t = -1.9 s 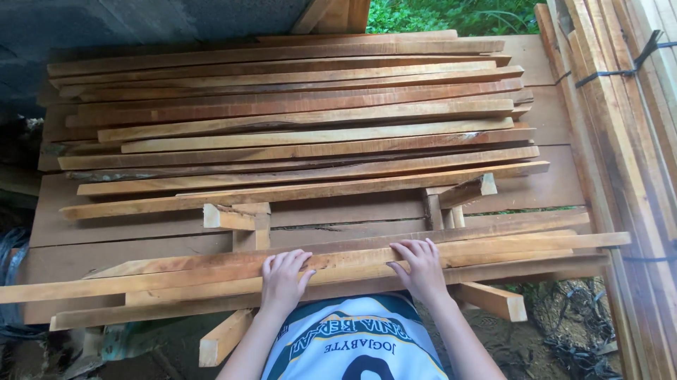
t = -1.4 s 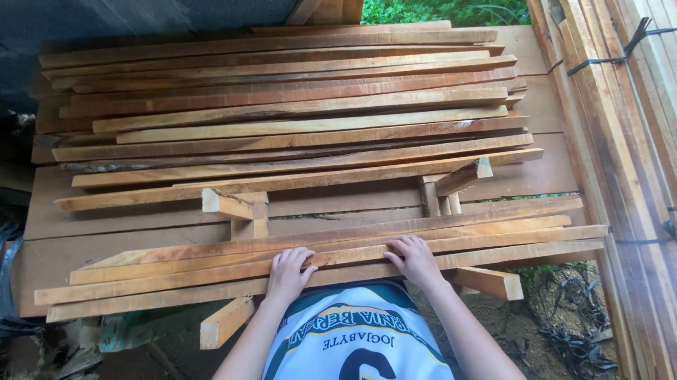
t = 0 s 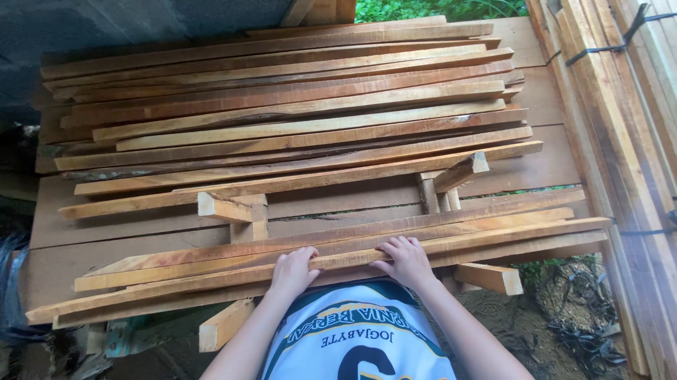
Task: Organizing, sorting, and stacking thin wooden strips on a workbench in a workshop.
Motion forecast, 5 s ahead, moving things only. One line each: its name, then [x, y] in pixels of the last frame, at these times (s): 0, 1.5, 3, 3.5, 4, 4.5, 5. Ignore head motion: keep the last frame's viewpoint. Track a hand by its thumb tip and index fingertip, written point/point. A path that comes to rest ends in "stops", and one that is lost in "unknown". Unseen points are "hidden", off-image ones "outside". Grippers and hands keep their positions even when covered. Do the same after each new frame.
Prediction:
long golden wooden strip: [338, 260] [332, 218] stops
speckled orange wooden strip: [307, 180] [311, 181] [343, 217] [334, 255] [334, 265] [337, 259] [339, 260]
left hand: [316, 273]/[315, 258] [302, 199]/[294, 181] [315, 235]/[319, 210] [321, 267]/[324, 251] [328, 283]/[324, 261] [328, 278]/[325, 255] [327, 278]/[322, 261]
right hand: [374, 264]/[377, 249] [366, 189]/[370, 170] [369, 226]/[370, 202] [359, 264]/[363, 246] [359, 266]/[364, 255] [358, 261]/[363, 248] [354, 269]/[364, 258]

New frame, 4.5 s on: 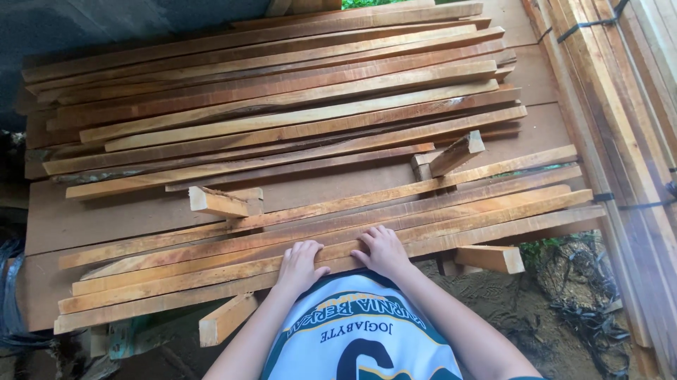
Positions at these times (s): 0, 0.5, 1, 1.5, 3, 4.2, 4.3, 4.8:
right hand: [354, 252]/[359, 239] [351, 260]/[361, 249] [349, 259]/[353, 244] [349, 256]/[351, 243] [343, 257]/[346, 247] [341, 260]/[345, 245] [341, 258]/[345, 245] [340, 244]/[347, 240]

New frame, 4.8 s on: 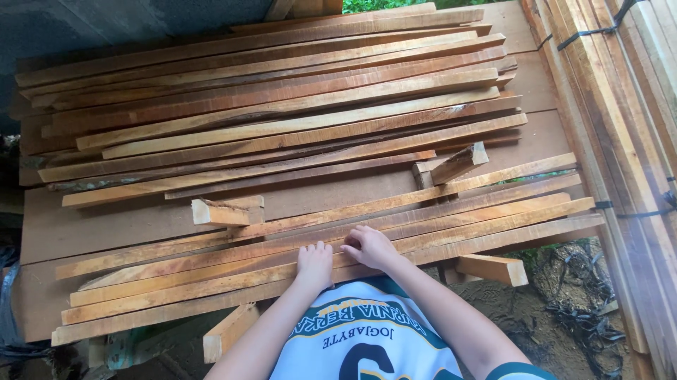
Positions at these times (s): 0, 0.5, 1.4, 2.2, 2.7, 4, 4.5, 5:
brown wooden strip with white spot: [286, 140] [286, 140] [299, 138] [300, 142] [309, 164] [338, 251] stops
pale cream wooden strip: [303, 122] [303, 122] [312, 128] [320, 163] [324, 179] stops
left hand: [330, 285]/[325, 255] [339, 263]/[327, 252] [297, 152]/[288, 127] [308, 163]/[291, 146] [295, 182]/[288, 169] [329, 264]/[321, 249] [328, 272]/[320, 251] [328, 273]/[320, 249]
right hand: [343, 249]/[350, 245] [344, 235]/[348, 233] [352, 144]/[357, 114] [346, 158]/[356, 142] [355, 170]/[357, 155] [355, 259]/[360, 241] stops

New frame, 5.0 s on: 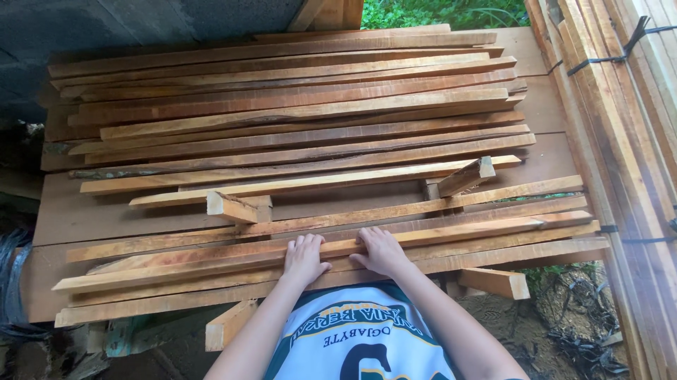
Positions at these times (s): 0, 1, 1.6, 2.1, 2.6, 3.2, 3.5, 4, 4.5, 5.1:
long golden wooden strip: [333, 220] [333, 220] [333, 220] [333, 220] [333, 220] [333, 220] [333, 220] [340, 219] [340, 223] [344, 228]
left hand: [327, 268]/[321, 244] [327, 270]/[318, 233] [326, 267]/[318, 232] [326, 266]/[317, 231] [327, 265]/[318, 230] [328, 263]/[318, 227] [328, 262]/[319, 228] [330, 266]/[322, 215] [330, 269]/[314, 218] [324, 232]/[313, 227]
right hand: [355, 257]/[360, 242] [353, 254]/[356, 237] [349, 256]/[355, 244] [346, 254]/[346, 238] [348, 250]/[348, 239] [357, 225]/[363, 225] [365, 224]/[363, 216] [350, 223]/[363, 210] [349, 227]/[360, 215] [355, 236]/[364, 221]

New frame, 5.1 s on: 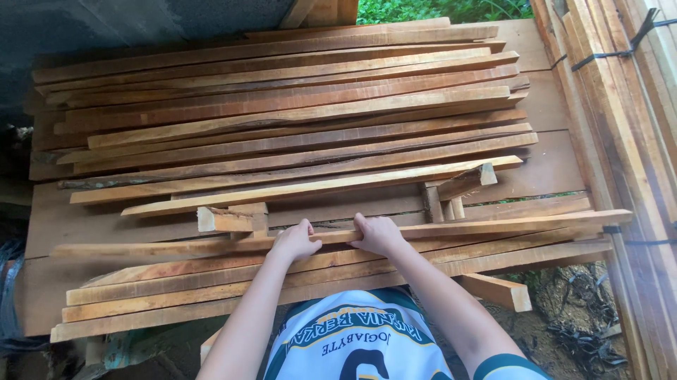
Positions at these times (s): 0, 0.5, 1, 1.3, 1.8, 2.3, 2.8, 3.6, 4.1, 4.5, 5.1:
long golden wooden strip: [341, 236] [334, 236] [336, 238] [339, 253] [342, 277] [344, 287] [346, 288] [339, 287] [338, 291] [338, 290] [349, 283]
left hand: [320, 242]/[309, 237] [325, 252]/[314, 234] [320, 255]/[313, 238] [322, 267]/[318, 248] [325, 291]/[320, 275] [324, 300]/[324, 282] [321, 301]/[319, 286] [324, 299]/[323, 285] [330, 301]/[325, 283] [333, 304]/[324, 289] [335, 276]/[328, 275]
right hand: [352, 245]/[361, 230] [350, 245]/[353, 227] [345, 247]/[352, 231] [352, 262]/[353, 243] [362, 285]/[360, 266] [367, 291]/[364, 275] [361, 295]/[360, 278] [362, 297]/[362, 279] [346, 272]/[352, 251] [329, 256]/[352, 248] [322, 250]/[352, 243]

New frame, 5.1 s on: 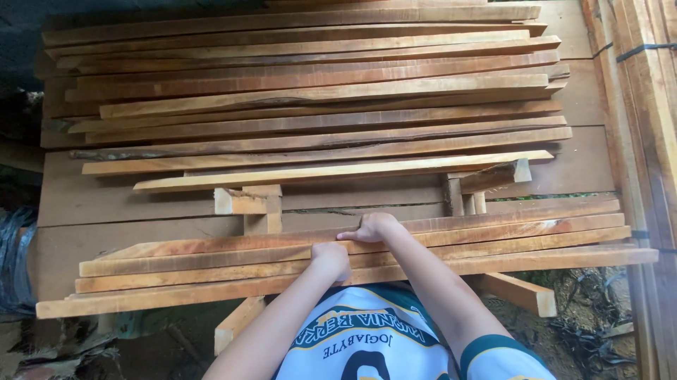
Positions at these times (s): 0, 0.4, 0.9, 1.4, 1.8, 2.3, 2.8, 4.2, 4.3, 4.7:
long reddish wooden strip: [316, 81] [316, 81] [316, 81] [326, 94] [334, 101] [329, 102] [327, 115] [359, 146] [362, 175] [352, 263]
shorter reddish-brown wooden strip: [357, 73] [357, 73] [357, 73] [357, 73] [364, 89] [350, 94] stops
left hand: [345, 265]/[338, 264] [343, 265]/[336, 260] [336, 119]/[323, 100] [305, 101]/[293, 83] [304, 119]/[291, 88] [293, 113]/[284, 97] [304, 115]/[284, 114] [320, 164]/[318, 141] [321, 192]/[321, 165] [325, 281]/[325, 259]
right hand: [335, 239]/[365, 234] [340, 229]/[360, 234] [362, 109]/[378, 81] [369, 95]/[380, 75] [361, 101]/[377, 70] [372, 105]/[383, 91] [355, 108]/[375, 106] [385, 163]/[410, 146] [398, 189]/[429, 174] [380, 272]/[394, 249]

